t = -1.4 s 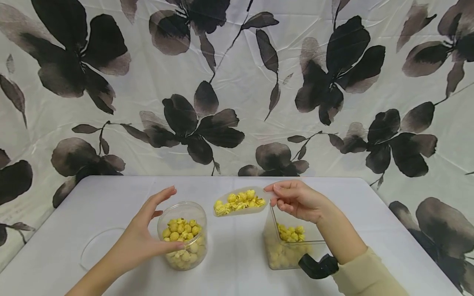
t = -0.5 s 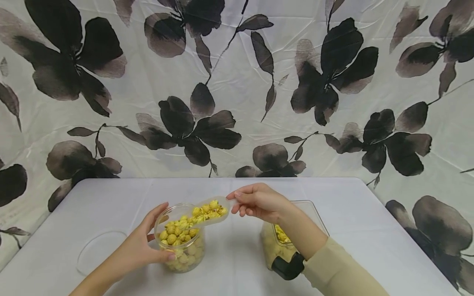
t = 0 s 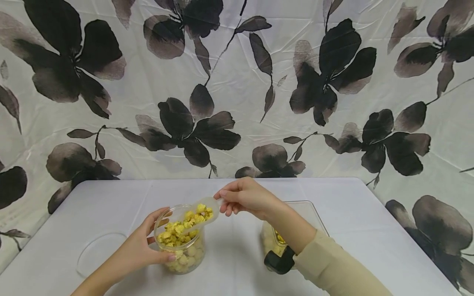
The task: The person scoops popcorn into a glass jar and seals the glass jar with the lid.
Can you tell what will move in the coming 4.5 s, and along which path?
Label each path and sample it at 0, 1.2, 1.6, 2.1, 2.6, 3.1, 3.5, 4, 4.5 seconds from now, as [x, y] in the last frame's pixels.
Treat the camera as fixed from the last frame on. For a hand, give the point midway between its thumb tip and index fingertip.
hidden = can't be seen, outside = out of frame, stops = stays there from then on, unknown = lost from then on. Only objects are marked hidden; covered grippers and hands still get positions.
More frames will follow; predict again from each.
translucent plastic scoop: [199, 215] [203, 202] [208, 198] [222, 189] [237, 183] [257, 176] [275, 176] [290, 177] [305, 187]
left hand: [169, 227] [168, 226] [168, 225] [168, 226] [166, 223] [167, 206] [179, 199] [211, 201] [249, 206]
right hand: [210, 196] [213, 187] [220, 183] [238, 176] [253, 174] [274, 170] [292, 170] [307, 171] [321, 176]

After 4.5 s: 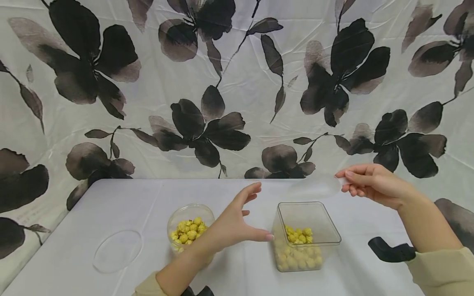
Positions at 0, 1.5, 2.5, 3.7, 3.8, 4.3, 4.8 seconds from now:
translucent plastic scoop: [316, 187] [301, 227] [296, 234] [299, 223] [299, 221] [298, 216] [306, 230]
left hand: [260, 206] [282, 222] stops
right hand: [333, 177] [301, 217] [298, 223] [307, 212] [306, 210] [306, 205] [315, 216]

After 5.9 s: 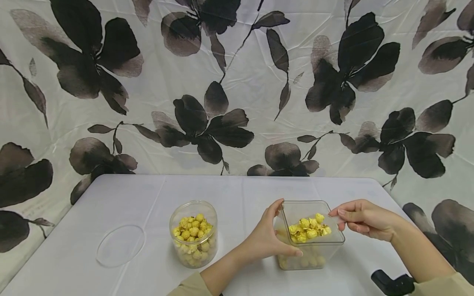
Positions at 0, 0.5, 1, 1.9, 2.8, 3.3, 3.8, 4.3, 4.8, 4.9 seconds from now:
translucent plastic scoop: [312, 228] [312, 227] [310, 223] [312, 224] [312, 221] [313, 223] [314, 220] [315, 219] [314, 215] [314, 214]
right hand: [325, 214] [326, 213] [324, 210] [328, 213] [329, 211] [330, 212] [330, 209] [331, 209] [331, 206] [332, 204]

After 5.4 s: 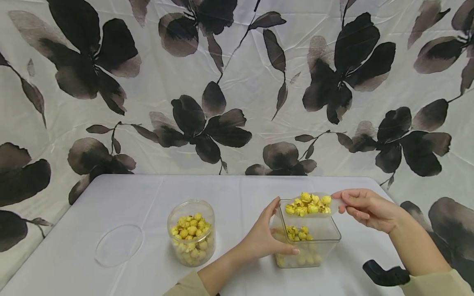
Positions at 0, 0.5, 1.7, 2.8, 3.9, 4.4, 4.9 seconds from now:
translucent plastic scoop: [310, 205] [309, 201] [295, 189] [261, 181] [223, 200] [212, 203] [208, 203]
left hand: [281, 218] [278, 218] [263, 211] [181, 206] [180, 220] stops
right hand: [329, 197] [328, 194] [316, 181] [282, 169] [240, 185] [227, 185] [218, 187]

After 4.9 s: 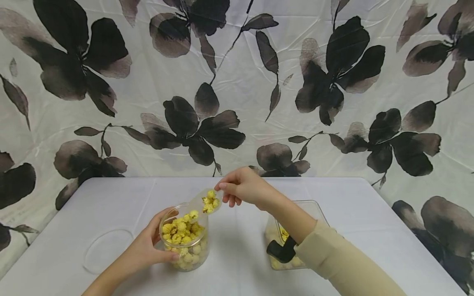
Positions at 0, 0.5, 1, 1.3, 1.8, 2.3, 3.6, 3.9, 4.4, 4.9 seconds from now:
translucent plastic scoop: [201, 206] [200, 205] [206, 200] [219, 189] [245, 180] [269, 178] [307, 202] [303, 215] [294, 223] [291, 225]
right hand: [211, 190] [206, 193] [212, 191] [227, 179] [257, 172] [284, 169] [321, 190] [312, 200] [301, 206] [295, 209]

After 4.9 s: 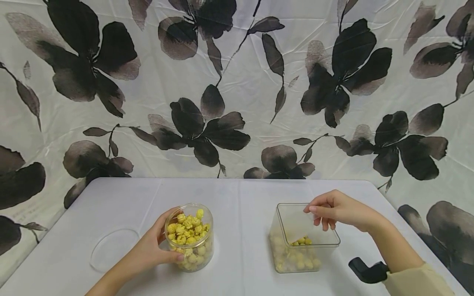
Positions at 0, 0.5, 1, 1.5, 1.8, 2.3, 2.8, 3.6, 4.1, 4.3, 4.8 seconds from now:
left hand: [178, 227] [178, 227] [178, 227] [177, 227] [176, 226] [173, 226] [167, 227] [149, 227] [122, 225] [109, 223] [105, 235]
right hand: [300, 211] [311, 204] [311, 197] [302, 190] [291, 189] [270, 189] [244, 195] [208, 216] [199, 224] [198, 226] [192, 227]

